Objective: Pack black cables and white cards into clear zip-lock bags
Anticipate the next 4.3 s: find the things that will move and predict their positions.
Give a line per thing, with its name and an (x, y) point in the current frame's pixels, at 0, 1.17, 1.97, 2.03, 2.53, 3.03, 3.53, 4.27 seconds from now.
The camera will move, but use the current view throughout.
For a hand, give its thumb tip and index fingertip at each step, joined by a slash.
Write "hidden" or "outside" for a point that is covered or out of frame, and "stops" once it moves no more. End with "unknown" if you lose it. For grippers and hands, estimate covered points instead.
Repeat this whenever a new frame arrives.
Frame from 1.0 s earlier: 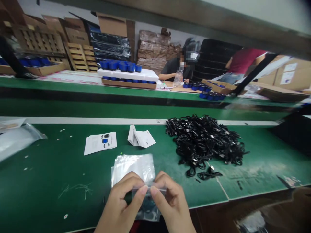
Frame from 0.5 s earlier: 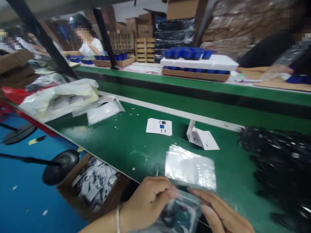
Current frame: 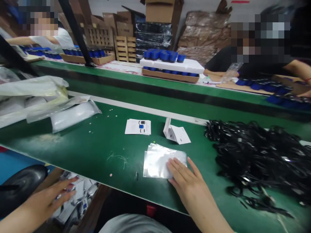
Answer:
clear zip-lock bag: (163, 164) (170, 182) (168, 174) (168, 173) (161, 163) (155, 162) (155, 157) (151, 149)
folded white instruction card: hidden hidden hidden hidden hidden (174, 131) (188, 133) (166, 182)
left hand: (75, 191)/(84, 184) (164, 188)/(169, 173) (171, 181)/(167, 189) (172, 181)/(166, 190) (164, 173)/(159, 186) (164, 173)/(159, 187) (159, 160)/(162, 169) (151, 156)/(151, 168)
right hand: (171, 175)/(165, 166) (171, 180)/(188, 180) (175, 183)/(172, 177) (177, 183)/(172, 174) (178, 173)/(172, 179) (170, 125)/(171, 123) (190, 128)/(184, 131) (163, 185)/(160, 191)

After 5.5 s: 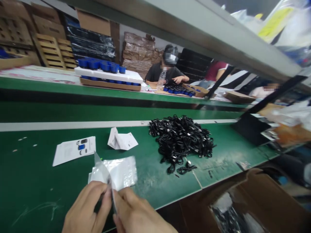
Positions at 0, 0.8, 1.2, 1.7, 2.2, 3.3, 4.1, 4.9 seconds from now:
clear zip-lock bag: (104, 173) (108, 173) (112, 169) (115, 170) (125, 173) (121, 190) (122, 199) (117, 209)
folded white instruction card: (110, 186) (108, 171) (112, 169) (114, 168) (124, 172) (121, 188) (122, 202) (117, 212)
coiled black cable: (186, 170) (186, 168) (151, 188) (123, 190) (128, 191) (119, 188) (119, 201) (110, 210)
left hand: (108, 193)/(110, 191) (117, 187)/(117, 189) (120, 185)/(121, 192) (116, 189)/(120, 193) (120, 192)/(125, 195) (124, 200)/(125, 200) (116, 182)/(120, 189) (111, 180)/(113, 196)
right hand: (117, 216)/(108, 196) (192, 173)/(183, 168) (153, 188)/(149, 193) (127, 193)/(118, 191) (132, 193)/(123, 186) (131, 186)/(130, 191) (134, 178)/(134, 187) (121, 186)/(121, 194)

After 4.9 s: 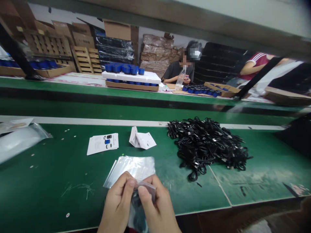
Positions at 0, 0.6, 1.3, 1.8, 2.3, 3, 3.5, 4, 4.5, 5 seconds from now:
clear zip-lock bag: (140, 204) (140, 206) (141, 219) outside hidden hidden hidden hidden hidden hidden
folded white instruction card: (139, 207) (140, 210) (141, 222) outside hidden hidden hidden hidden hidden hidden
coiled black cable: (138, 204) (139, 209) (143, 221) outside hidden hidden hidden hidden hidden hidden
clear zip-lock bag: hidden hidden hidden hidden hidden (135, 172) (130, 179) (131, 171) (131, 183) (133, 186)
left hand: (134, 175)/(135, 191) (136, 182)/(141, 194) (136, 202)/(140, 208) outside outside (125, 178)/(133, 175) (132, 179)/(128, 188) (116, 176)/(123, 178) (122, 196)/(132, 193) unknown
right hand: (143, 184)/(143, 191) (146, 187)/(142, 194) (145, 202)/(141, 211) unknown

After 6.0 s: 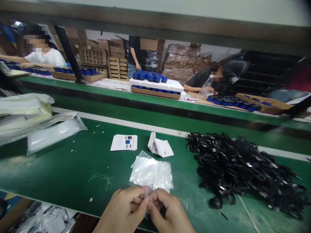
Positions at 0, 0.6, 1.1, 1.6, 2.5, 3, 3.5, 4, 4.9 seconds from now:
clear zip-lock bag: (148, 193) (149, 190) (152, 190) (147, 180) (136, 165) (130, 158) (136, 161) (148, 173) (147, 173)
folded white instruction card: hidden hidden hidden hidden (166, 148) (143, 193) (153, 203) (159, 193) (147, 173)
left hand: (153, 199)/(156, 207) (151, 200)/(157, 191) (148, 194)/(148, 206) (140, 191)/(136, 207) unknown
right hand: (150, 203)/(147, 211) (151, 201)/(148, 208) (154, 204)/(149, 186) (158, 186)/(158, 200) (167, 146)/(164, 151) (142, 191)/(148, 175) (154, 201)/(148, 201) (162, 199)/(155, 207) (185, 188)/(180, 181)

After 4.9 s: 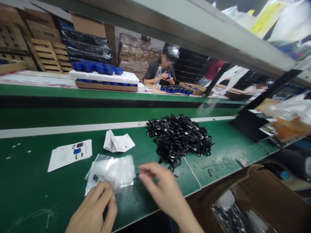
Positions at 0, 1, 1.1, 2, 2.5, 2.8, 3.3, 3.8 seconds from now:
clear zip-lock bag: (103, 179) (104, 177) (104, 176) (109, 178) (114, 189) (112, 216) (115, 212) (115, 206)
folded white instruction card: (103, 179) (105, 177) (105, 177) (106, 179) (111, 187) (111, 217) (115, 215) (114, 207)
coiled black cable: hidden (127, 187) (126, 187) (118, 190) (114, 190) (109, 218) (117, 213) (115, 206)
left hand: (113, 197)/(116, 197) (114, 186)/(114, 199) (111, 188)/(114, 199) (113, 198)/(118, 199) (117, 211)/(125, 217) (119, 219)/(121, 193) (114, 197)/(115, 208) (104, 197)/(105, 205)
right hand: (142, 174)/(137, 170) (124, 186)/(132, 175) (124, 188)/(136, 180) (122, 193)/(131, 210) (120, 197)/(125, 197) (122, 206)/(113, 213) (128, 189)/(129, 200) (127, 190)/(126, 198)

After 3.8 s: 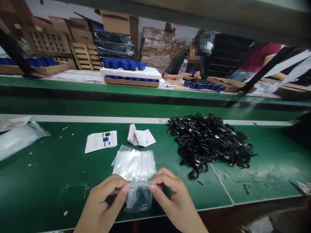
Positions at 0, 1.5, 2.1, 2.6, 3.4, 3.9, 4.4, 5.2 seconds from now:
clear zip-lock bag: (139, 196) (138, 208) (136, 203) (135, 205) (133, 210) hidden hidden hidden
folded white instruction card: (138, 197) (137, 210) (135, 205) (133, 208) (132, 213) hidden hidden hidden
coiled black cable: (139, 196) (138, 208) (139, 203) (138, 206) (136, 210) hidden hidden hidden
clear zip-lock bag: hidden hidden hidden hidden hidden (131, 167) (131, 167) (124, 197)
left hand: (130, 185)/(130, 193) (138, 190)/(138, 204) (133, 186)/(134, 192) (135, 187)/(137, 195) (128, 191)/(126, 204) unknown
right hand: (151, 184)/(150, 192) (145, 187)/(147, 201) (146, 185)/(145, 195) (143, 186)/(142, 193) (139, 194)/(139, 205) (139, 185)/(134, 167) (139, 184)/(130, 181) (144, 195)/(135, 182)

